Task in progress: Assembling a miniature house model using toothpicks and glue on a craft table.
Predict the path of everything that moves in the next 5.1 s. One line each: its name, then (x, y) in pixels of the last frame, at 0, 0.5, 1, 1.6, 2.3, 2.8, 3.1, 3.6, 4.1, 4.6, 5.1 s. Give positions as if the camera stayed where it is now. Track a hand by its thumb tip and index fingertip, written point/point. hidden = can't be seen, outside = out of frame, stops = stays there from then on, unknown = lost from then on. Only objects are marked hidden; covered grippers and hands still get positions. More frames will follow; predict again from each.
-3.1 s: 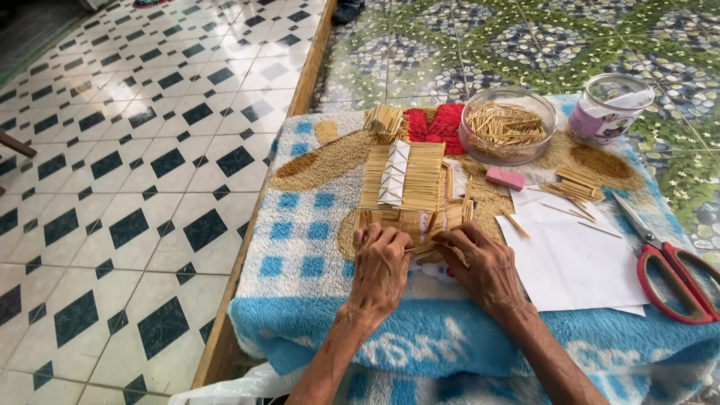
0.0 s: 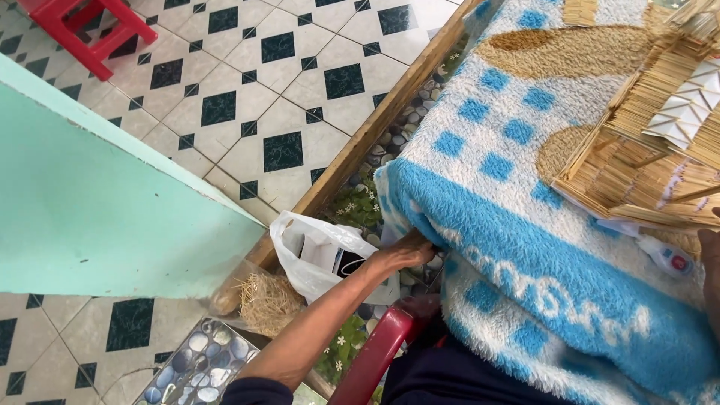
toothpick house model: hidden (682, 150) (676, 143) (713, 146) outside (713, 140) (714, 139) (712, 139) (697, 143) (693, 147) (702, 137)
white plastic bag: (326, 259) (333, 257) (334, 257) (353, 258) stops
left hand: (431, 246)/(430, 243) (394, 284)/(408, 263) (358, 295)/(363, 298) (651, 251)/(654, 217) (677, 238)/(666, 192) (663, 235)/(666, 198) (677, 227)/(674, 194) (671, 228)/(673, 194) (659, 231)/(660, 195) (654, 231)/(663, 199) (656, 225)/(662, 202)

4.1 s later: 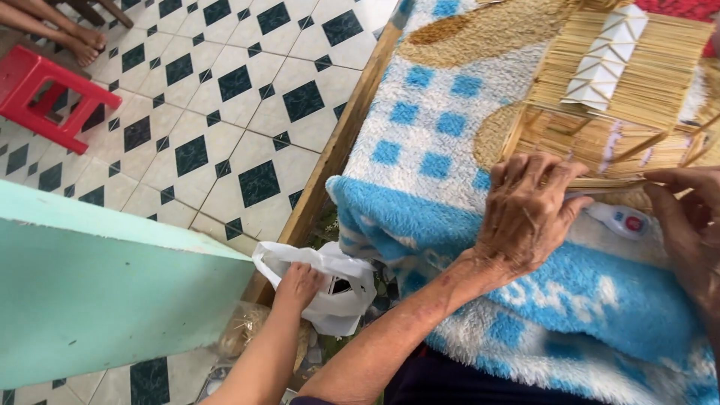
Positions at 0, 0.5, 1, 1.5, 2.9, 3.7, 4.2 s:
toothpick house model: (613, 101) (613, 104) (610, 96) (620, 103) (613, 116) (623, 122) (618, 116)
left hand: (588, 201)/(579, 165) (585, 201)/(583, 169) (584, 196)/(580, 173) (594, 193)/(593, 169) (487, 157)/(491, 127) (489, 160)/(491, 119) (493, 166)/(495, 117)
right hand: (651, 184)/(652, 176) (657, 185)/(656, 171) (646, 186)/(659, 172) (661, 183)/(670, 169) outside outside outside

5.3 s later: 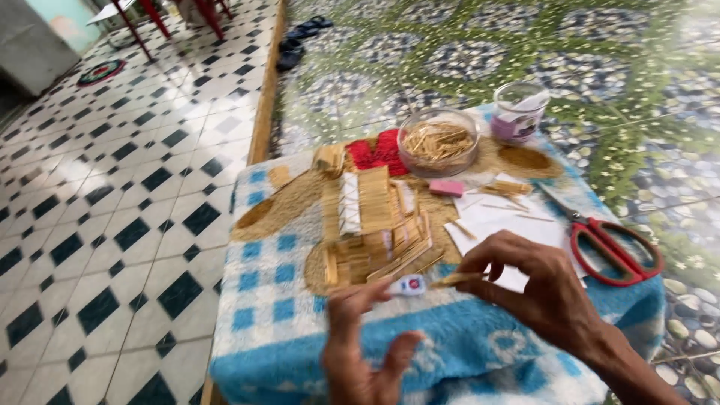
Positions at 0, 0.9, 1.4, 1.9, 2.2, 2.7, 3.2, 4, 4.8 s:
small flat toothpick panel: (459, 279) (422, 338) (405, 334) (404, 330) (399, 331) (388, 277) (349, 285) (397, 269) (341, 290)
left hand: (409, 331)/(387, 286) (404, 348)/(399, 330) (389, 342)/(383, 315) (390, 336)/(386, 319) (387, 331)/(383, 320) (303, 294)/(308, 284) (308, 294)/(310, 285) (304, 290)/(308, 283) (312, 289)/(316, 286)
right hand: (458, 281)/(459, 275) (436, 343)/(428, 323) (450, 336)/(422, 320) (423, 329)/(422, 330) (416, 328)/(420, 331) (404, 283)/(402, 274) (364, 287)/(367, 284) (411, 272)/(415, 273) (357, 289)/(359, 287)

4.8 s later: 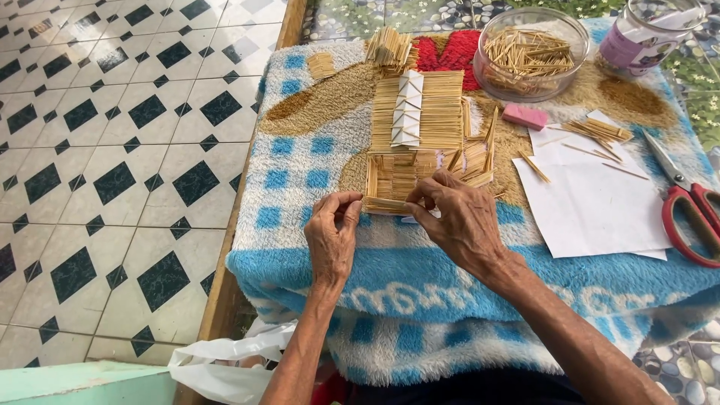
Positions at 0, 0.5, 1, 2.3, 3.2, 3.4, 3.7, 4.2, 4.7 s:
toothpick house model: (425, 139) (425, 139) (425, 139) (436, 143) (439, 135) stops
small flat toothpick panel: (388, 206) (390, 206) (375, 196) (375, 205) (388, 207) (411, 200) (413, 198) (421, 195) (422, 202)
small white glue bottle: (455, 217) (455, 217) (455, 217) (455, 217) (462, 217) (468, 219) stops
left hand: (356, 198)/(359, 197) (388, 202)/(388, 184) (374, 191)/(376, 192) (370, 207)/(372, 206) (403, 203)/(392, 200) (407, 197)/(405, 200) (414, 199)/(411, 201) stops
right hand: (410, 208)/(413, 206) (408, 208)/(412, 205) (504, 176)/(501, 152) (529, 160)/(521, 119) (476, 223)/(477, 207) (487, 230)/(492, 210) (470, 229)/(472, 205) stops

